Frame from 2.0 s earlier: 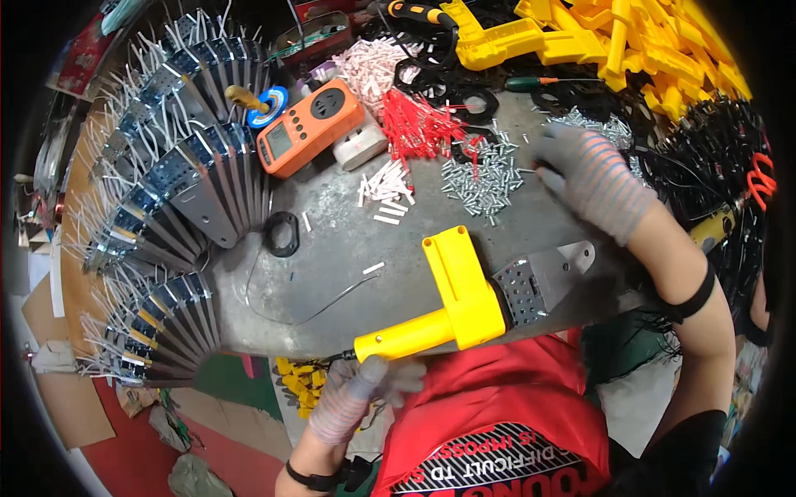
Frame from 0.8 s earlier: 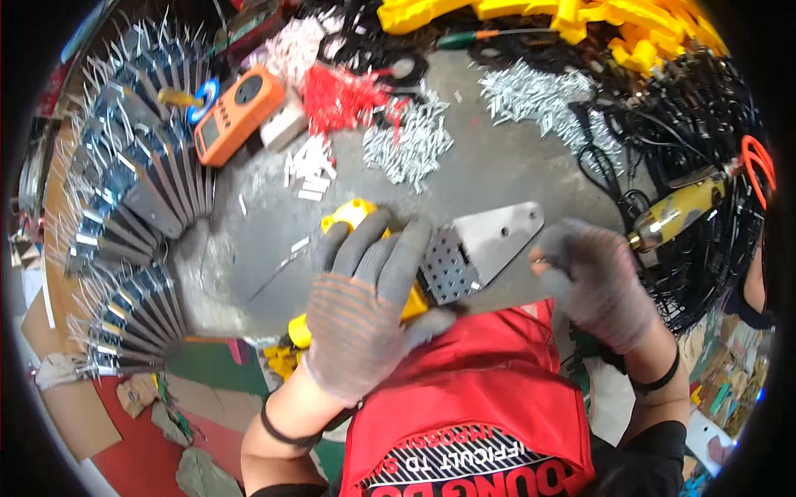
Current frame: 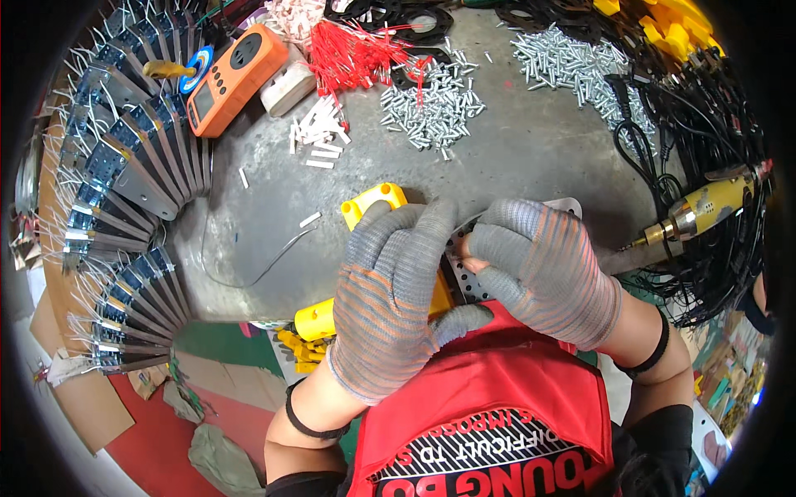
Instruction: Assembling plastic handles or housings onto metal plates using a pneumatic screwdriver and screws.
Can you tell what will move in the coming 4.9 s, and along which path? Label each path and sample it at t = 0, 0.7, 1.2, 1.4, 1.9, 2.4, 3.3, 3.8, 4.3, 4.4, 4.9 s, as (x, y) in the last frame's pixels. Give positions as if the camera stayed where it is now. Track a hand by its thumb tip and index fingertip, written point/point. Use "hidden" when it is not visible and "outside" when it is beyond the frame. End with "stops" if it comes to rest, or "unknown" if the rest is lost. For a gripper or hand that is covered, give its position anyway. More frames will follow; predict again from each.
yellow-handled welding tool with metal plate: (438, 286) (438, 289) (441, 282) (436, 296) (437, 287) (434, 281) (461, 273) (440, 284) stops
yellow pneumatic screwdriver: (701, 209) (701, 209) (701, 209) (701, 209) (701, 209) (701, 209) (705, 205) (691, 230) (630, 215) (632, 218) (609, 234)
left hand: (475, 319)/(450, 207) (480, 313)/(465, 199) (476, 319)/(465, 205) (477, 319)/(487, 219) (475, 319)/(485, 218) (477, 313)/(470, 206) (479, 281)/(475, 222) (482, 317)/(468, 230) (471, 305)/(465, 227) (490, 300)/(467, 216) (487, 317)/(467, 225)
right hand: (481, 280)/(480, 259) (471, 278)/(484, 251) (483, 310)/(486, 289) (478, 314)/(479, 293) (478, 314)/(479, 288) (474, 315)/(485, 293) (724, 198)/(712, 187) (747, 231)/(721, 172) (688, 191)/(654, 150) (682, 195)/(652, 156) (652, 205)/(624, 167)

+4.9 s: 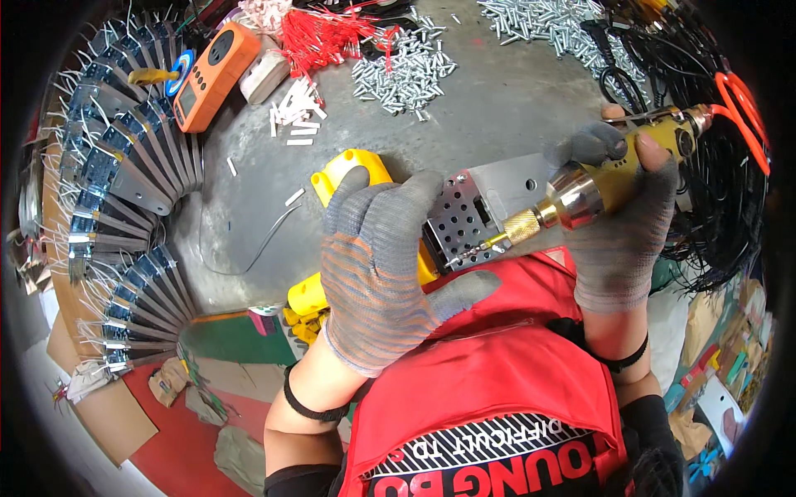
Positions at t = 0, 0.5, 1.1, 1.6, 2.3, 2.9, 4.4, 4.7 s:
yellow-handled welding tool with metal plate: (425, 246) (425, 246) (429, 242) (429, 247) (419, 242) (419, 217) (417, 242) (407, 262)
yellow pneumatic screwdriver: (603, 183) (603, 183) (623, 152) (584, 159) (576, 157) (602, 185) (624, 151) (669, 160)
left hand: (480, 282)/(439, 180) (478, 283)/(445, 185) (448, 246)/(432, 187) (451, 247)/(432, 187) (462, 244)/(425, 176) (486, 277)/(470, 202) (385, 301)/(345, 247) (355, 318)/(359, 286)
right hand: (643, 142)/(608, 107) (649, 144)/(610, 105) (667, 124)/(629, 87) (628, 130)/(595, 107) (621, 137)/(581, 107) (643, 150)/(604, 125) (701, 110)/(630, 56) (731, 111)/(686, 62)

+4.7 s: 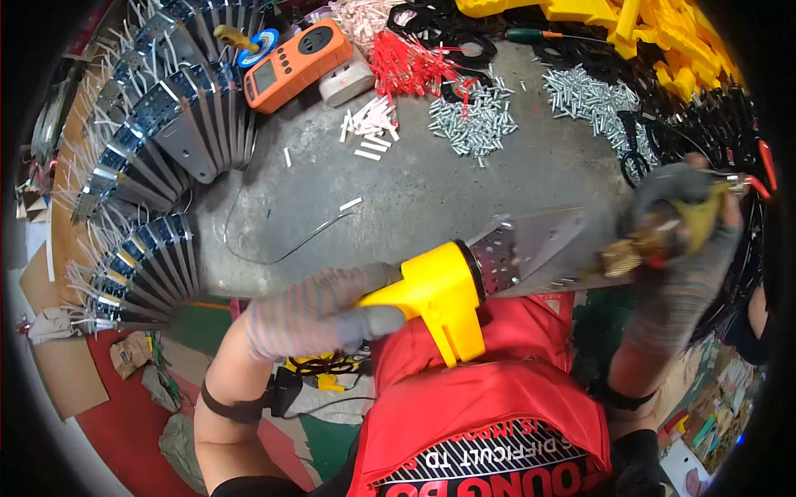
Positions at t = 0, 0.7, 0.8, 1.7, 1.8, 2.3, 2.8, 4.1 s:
yellow-handled welding tool with metal plate: (450, 281) (459, 283) (459, 283) (456, 282) (453, 283) (447, 277) (453, 273) (478, 284)
yellow pneumatic screwdriver: (672, 230) (611, 222) (611, 224) (604, 214) (604, 214) (598, 213) (617, 243) (708, 209)
left hand: (398, 321)/(395, 296) (406, 319)/(397, 269) (406, 317)/(399, 269) (402, 319)/(398, 265) (403, 318)/(399, 266) (402, 315)/(391, 273) (423, 317)/(397, 268) (450, 348)/(454, 325)
right hand: (724, 198)/(698, 161) (649, 189)/(622, 176) (649, 190)/(622, 176) (640, 180)/(616, 167) (636, 178)/(613, 168) (636, 173)/(609, 160) (658, 202)/(628, 188) (717, 219)/(709, 242)

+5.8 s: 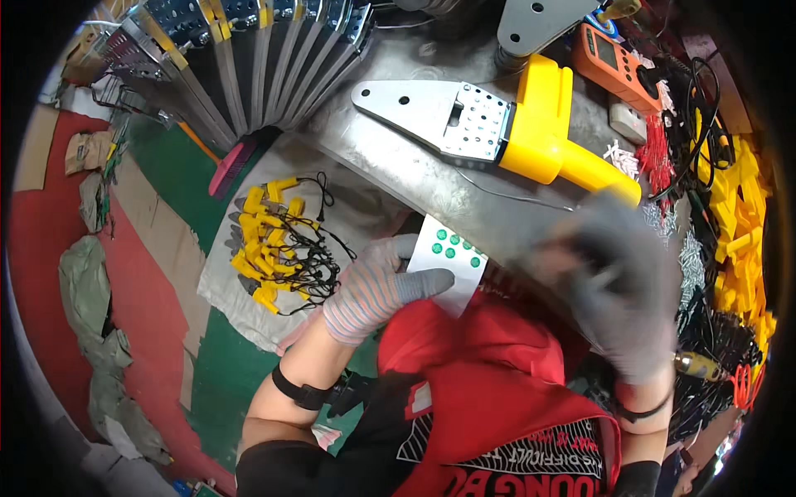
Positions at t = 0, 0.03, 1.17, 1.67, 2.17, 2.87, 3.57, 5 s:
yellow-handled welding tool with metal plate: (525, 140) (525, 140) (521, 132) (303, 295) (240, 291) hidden hidden hidden
perforated metal heating plate with white wires: hidden hidden hidden hidden hidden (597, 286) (637, 336) (662, 305)
black plastic spacer ring: hidden hidden hidden hidden hidden hidden (671, 328) (642, 274)
yellow plastic handle housing half: hidden hidden hidden hidden hidden (710, 168) (710, 168) (721, 180)
bundled black power cord: (706, 118) (706, 118) hidden (344, 214) (297, 304) hidden hidden hidden
left hand: (450, 282)/(457, 257) (450, 283)/(462, 261) (604, 201)/(624, 167) (289, 283)/(292, 253) (270, 321)/(267, 315) (595, 331)/(637, 277) (602, 354)/(661, 286) (636, 300)/(629, 247)
right hand: (618, 269)/(633, 242) (525, 283)/(533, 261) (684, 81)/(682, 60) unknown

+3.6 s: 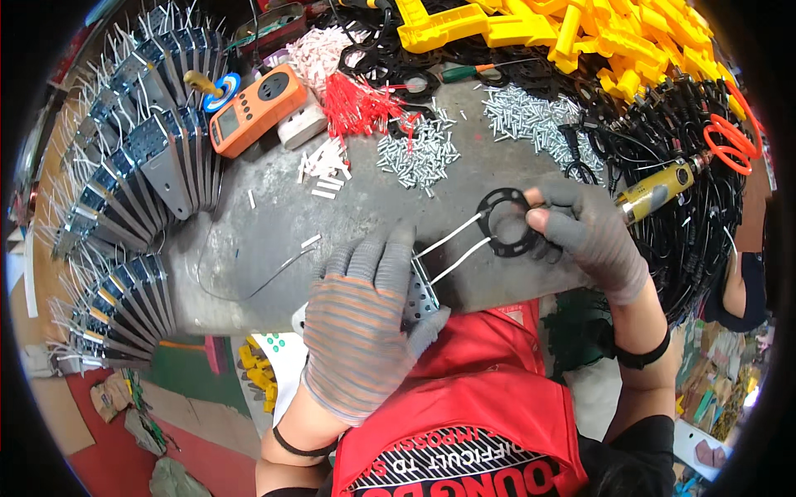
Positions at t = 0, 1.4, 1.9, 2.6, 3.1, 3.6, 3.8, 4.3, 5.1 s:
perforated metal heating plate with white wires: (404, 302) (447, 229) (428, 238) (428, 238) (428, 238) (428, 238) (422, 262) (424, 265) (456, 230)
black plastic spacer ring: (507, 222) (389, 234) (388, 259) (388, 259) (388, 259) (388, 259) (397, 240) (397, 237) (409, 245)
yellow plastic handle housing half: (439, 26) (436, 23) (249, 403) (282, 313) (374, 299) (371, 291) (386, 288) (386, 293) (390, 293)
small silver screw: hidden hidden hidden (495, 139) (469, 225) (403, 235) (404, 239) (410, 233) (407, 239)
left hand: (432, 325)/(408, 225) (402, 261)/(381, 215) (258, 462)/(180, 399) (256, 296)/(234, 261) (417, 304)/(386, 222) (419, 290)/(397, 208) (423, 272)/(415, 206) (420, 265)/(419, 216) (417, 273)/(411, 243)
right hand: (525, 223)/(517, 215) (475, 32)/(462, 17) (496, 177)/(499, 166) (505, 147)/(505, 141) (479, 235)/(481, 219) (417, 242)/(415, 229) (424, 247)/(421, 229) (425, 239)/(419, 217) (504, 175)/(498, 161)

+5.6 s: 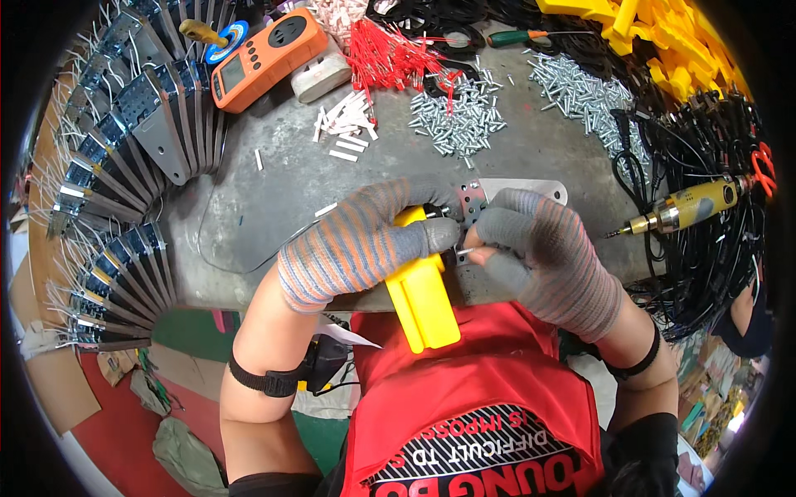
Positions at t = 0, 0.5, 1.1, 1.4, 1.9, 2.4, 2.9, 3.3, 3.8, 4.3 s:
yellow pneumatic screwdriver: (694, 205) (694, 205) (690, 198) (683, 226) (595, 204) (596, 198) (594, 200) (589, 207) (589, 182) (676, 201)
perforated metal heating plate with white wires: (488, 205) (508, 211) (509, 219) (506, 218) (498, 215) (495, 213) (495, 214) (495, 214) (494, 225) (500, 217)
black plastic spacer ring: (444, 217) (453, 251) (449, 250) (447, 249) (449, 253) (451, 254) (451, 256) (452, 255) (443, 225) (445, 225)
left hand: (452, 241)/(448, 219) (457, 226)/(452, 219) (440, 230)/(436, 223) (454, 225)/(449, 220) (455, 227)/(450, 219) (459, 230)/(454, 222) (460, 229)/(455, 219) (459, 231)/(451, 224) (465, 265)/(445, 220) (461, 264)/(439, 191)
right hand: (489, 258)/(488, 242) (485, 281)/(477, 252) (695, 201)/(691, 194) (722, 223)/(690, 158) (629, 180)/(599, 156) (631, 178)/(598, 151) (633, 179)/(598, 151) (629, 179)/(595, 155) (624, 153)/(592, 136) (703, 184)/(675, 151)

